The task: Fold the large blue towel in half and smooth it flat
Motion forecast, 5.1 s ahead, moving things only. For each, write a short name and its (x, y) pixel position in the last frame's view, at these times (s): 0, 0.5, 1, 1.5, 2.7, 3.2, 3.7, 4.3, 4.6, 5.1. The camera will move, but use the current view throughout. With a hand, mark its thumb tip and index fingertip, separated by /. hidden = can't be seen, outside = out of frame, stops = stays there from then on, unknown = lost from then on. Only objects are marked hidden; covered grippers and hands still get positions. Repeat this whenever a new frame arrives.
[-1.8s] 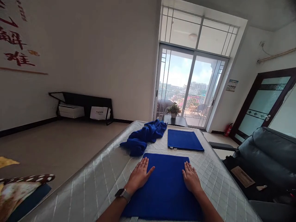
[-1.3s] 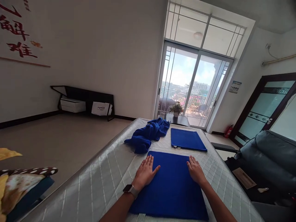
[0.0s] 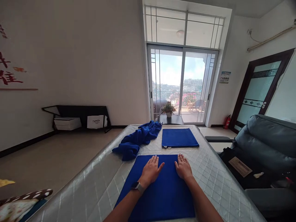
left hand: (163, 164)/(158, 158) (165, 161)/(161, 156) (148, 162)/(143, 156) (166, 159)/(161, 154) (147, 162)/(144, 156) (147, 161)/(143, 155) (147, 161)/(143, 156) (147, 162)/(143, 156) (148, 162)/(145, 155) (181, 172)/(180, 163)
right hand: (176, 162)/(178, 155) (176, 162)/(178, 155) (176, 162)/(178, 155) (176, 162)/(178, 155) (176, 162)/(179, 155) (176, 162)/(178, 155) (175, 164)/(178, 156) (174, 170)/(178, 162) (175, 170)/(178, 162) (178, 173)/(177, 163)

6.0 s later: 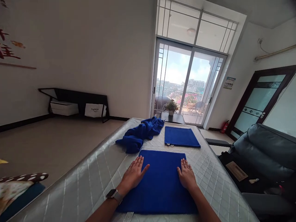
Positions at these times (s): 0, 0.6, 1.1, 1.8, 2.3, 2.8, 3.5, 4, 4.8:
left hand: (147, 168)/(145, 159) (147, 167)/(143, 158) (147, 168)/(142, 158) (163, 174)/(160, 162) (168, 177)/(167, 165) (144, 177)/(141, 165) (144, 178)/(141, 166) (165, 190)/(164, 173) (141, 193)/(139, 176)

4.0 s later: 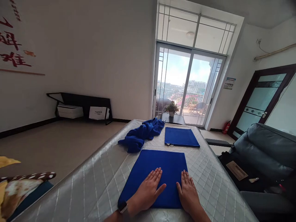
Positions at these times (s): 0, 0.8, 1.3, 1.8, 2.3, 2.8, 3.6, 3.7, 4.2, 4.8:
left hand: (163, 186)/(163, 171) (141, 190)/(139, 174) (140, 192)/(139, 175) (166, 206)/(168, 184) outside/(166, 203) outside/(163, 208) (133, 211)/(133, 190) (132, 212)/(132, 191) (133, 213)/(137, 193) (153, 196)/(150, 180)
right hand: (177, 183)/(181, 173) (177, 184)/(182, 173) (176, 196)/(181, 184) (177, 200)/(182, 187) (177, 201)/(182, 187) (177, 201)/(181, 187) (176, 200)/(181, 188) (176, 200)/(181, 188) (175, 182)/(179, 171) (179, 174)/(182, 166)

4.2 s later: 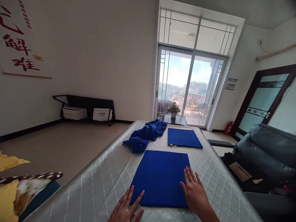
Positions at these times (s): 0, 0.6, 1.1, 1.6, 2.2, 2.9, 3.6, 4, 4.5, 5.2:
left hand: (140, 210)/(143, 191) (158, 195)/(155, 179) (178, 179)/(176, 167) (149, 171)/(145, 162) (149, 170)/(144, 162) (183, 173)/(182, 163) (159, 161)/(154, 155) (153, 160)/(148, 154) (153, 161)/(148, 154) (173, 162)/(170, 156)
right hand: (180, 182)/(183, 170) (183, 174)/(186, 166) (183, 174)/(186, 166) (183, 173)/(186, 166) (181, 162)/(184, 157) (182, 164)/(183, 157) (182, 163)/(184, 157) (181, 163)/(184, 157) (180, 158)/(183, 153) (181, 159)/(183, 153)

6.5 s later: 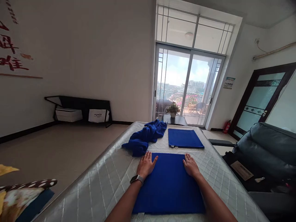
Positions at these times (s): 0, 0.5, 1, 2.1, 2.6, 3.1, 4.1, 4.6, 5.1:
left hand: (157, 158)/(151, 153) (157, 158)/(151, 152) (162, 155)/(156, 151) (157, 159)/(151, 153) (156, 159)/(151, 153) (156, 159)/(151, 153) (186, 163)/(184, 156) (159, 159)/(154, 153) (158, 159)/(152, 153)

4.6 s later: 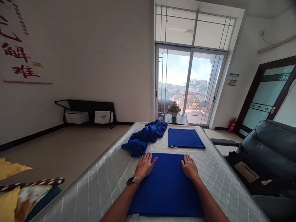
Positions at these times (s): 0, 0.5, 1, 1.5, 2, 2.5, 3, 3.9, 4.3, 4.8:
left hand: (157, 159)/(153, 153) (156, 159)/(151, 153) (157, 160)/(151, 153) (176, 165)/(171, 157) (168, 167)/(163, 159) (155, 168)/(150, 159) (154, 168)/(149, 160) (193, 181)/(190, 169) (165, 177)/(161, 166) (149, 179)/(146, 167)
right hand: (182, 161)/(185, 155) (182, 162)/(185, 155) (182, 169)/(185, 161) (183, 169)/(185, 161) (182, 169)/(185, 161) (182, 169)/(185, 161) (183, 172)/(186, 164) (187, 180)/(186, 168) (184, 176)/(187, 167) (184, 176)/(187, 167)

